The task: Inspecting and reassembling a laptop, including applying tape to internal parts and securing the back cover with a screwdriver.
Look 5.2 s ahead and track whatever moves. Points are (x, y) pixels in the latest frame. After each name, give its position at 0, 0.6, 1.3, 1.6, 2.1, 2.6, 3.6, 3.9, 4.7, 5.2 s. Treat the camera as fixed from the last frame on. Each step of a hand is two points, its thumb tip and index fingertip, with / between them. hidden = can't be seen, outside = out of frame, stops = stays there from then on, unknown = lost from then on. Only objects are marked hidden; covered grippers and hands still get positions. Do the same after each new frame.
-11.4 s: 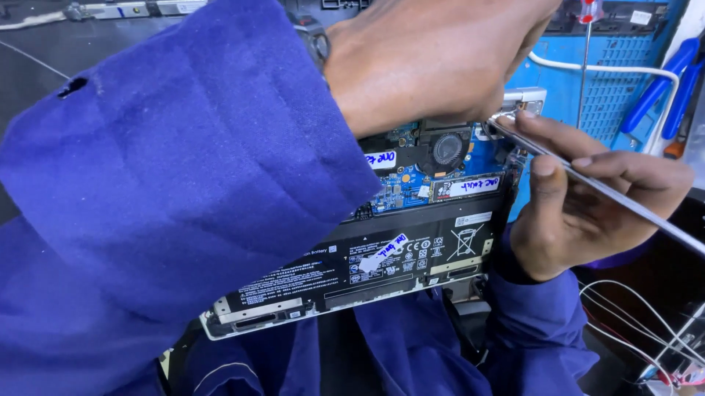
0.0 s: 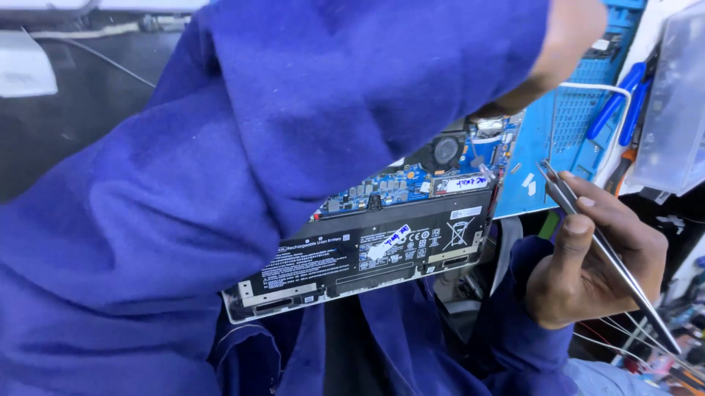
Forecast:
metal tweezers: (609, 255) (539, 135) (536, 113) stops
left hand: (513, 15)/(522, 34) (442, 169)/(465, 184) (502, 169)/(505, 144) (513, 145)/(497, 134) (509, 138)/(494, 130) (490, 156)/(486, 139) (487, 159)/(478, 142) (500, 172)/(482, 163) (458, 204)/(469, 181) (445, 225)/(484, 191)
right hand: (583, 219)/(598, 209) (537, 159)/(552, 132) (490, 182)/(503, 155) (479, 177)/(488, 160) (482, 181)/(479, 168) (503, 168)/(490, 167) (511, 161)/(497, 156) (521, 149)/(506, 153) (508, 170)/(493, 169) (647, 228)/(637, 219)

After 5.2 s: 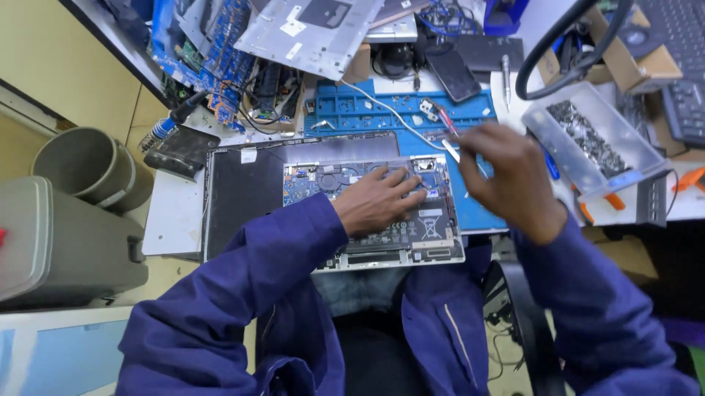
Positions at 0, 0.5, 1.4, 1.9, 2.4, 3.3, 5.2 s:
roll of masking tape with yellow core: hidden hidden outside (447, 197) (414, 256) (427, 246) hidden
left hand: (410, 215)/(428, 191) (356, 263)/(377, 250) (353, 241)/(357, 221) (444, 345)/(414, 266) (389, 258)/(392, 241) (394, 244)/(392, 241) (363, 290)/(360, 281)
right hand: (459, 143)/(446, 138) (456, 11)/outside outside (488, 188)/(471, 146) (441, 239)/(417, 229) (438, 241)/(431, 221) unknown

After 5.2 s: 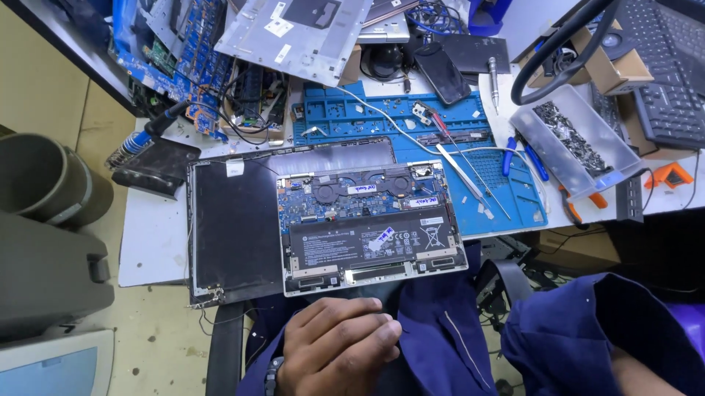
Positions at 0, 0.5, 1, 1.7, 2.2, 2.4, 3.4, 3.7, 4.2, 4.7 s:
roll of masking tape with yellow core: hidden hidden (573, 387) (453, 282) (455, 283) (452, 290) (458, 48) hidden hidden hidden
small torn piece of masking tape: hidden hidden hidden hidden hidden hidden (380, 282) (342, 250) (364, 263) (339, 260)
left hand: (408, 341)/(403, 331) (399, 339)/(393, 327) (404, 338)/(401, 308) (403, 311)/(417, 295) (419, 319)/(421, 306) (412, 321)/(422, 309) (373, 268)/(373, 265) (342, 253)/(337, 248) (364, 269)/(360, 260) (344, 263)/(341, 257)

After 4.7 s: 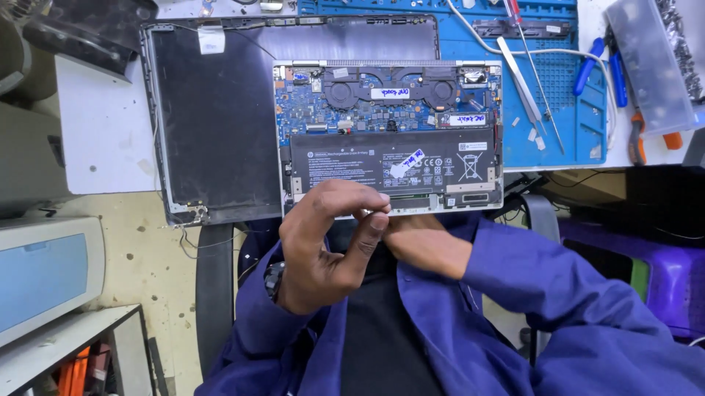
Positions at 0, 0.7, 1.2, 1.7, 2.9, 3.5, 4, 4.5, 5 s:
small torn piece of masking tape: (377, 210) (514, 93) (475, 94) (466, 93) (465, 94) stops
left hand: (383, 214)/(380, 205) (518, 191)/(498, 117) (518, 188)/(489, 116) (518, 187)/(481, 122) (514, 185)/(485, 118) (514, 184)/(480, 120) (513, 185)/(478, 123) (515, 185)/(477, 124) (500, 174)/(473, 116)
right hand: (389, 241)/(381, 231) (517, 93)/(519, 102) (487, 90)/(482, 91) (475, 85)/(471, 91) (484, 82)/(470, 89) (474, 88)/(468, 101) (469, 91)/(466, 101) (468, 92)/(464, 104) (488, 95)/(466, 101)

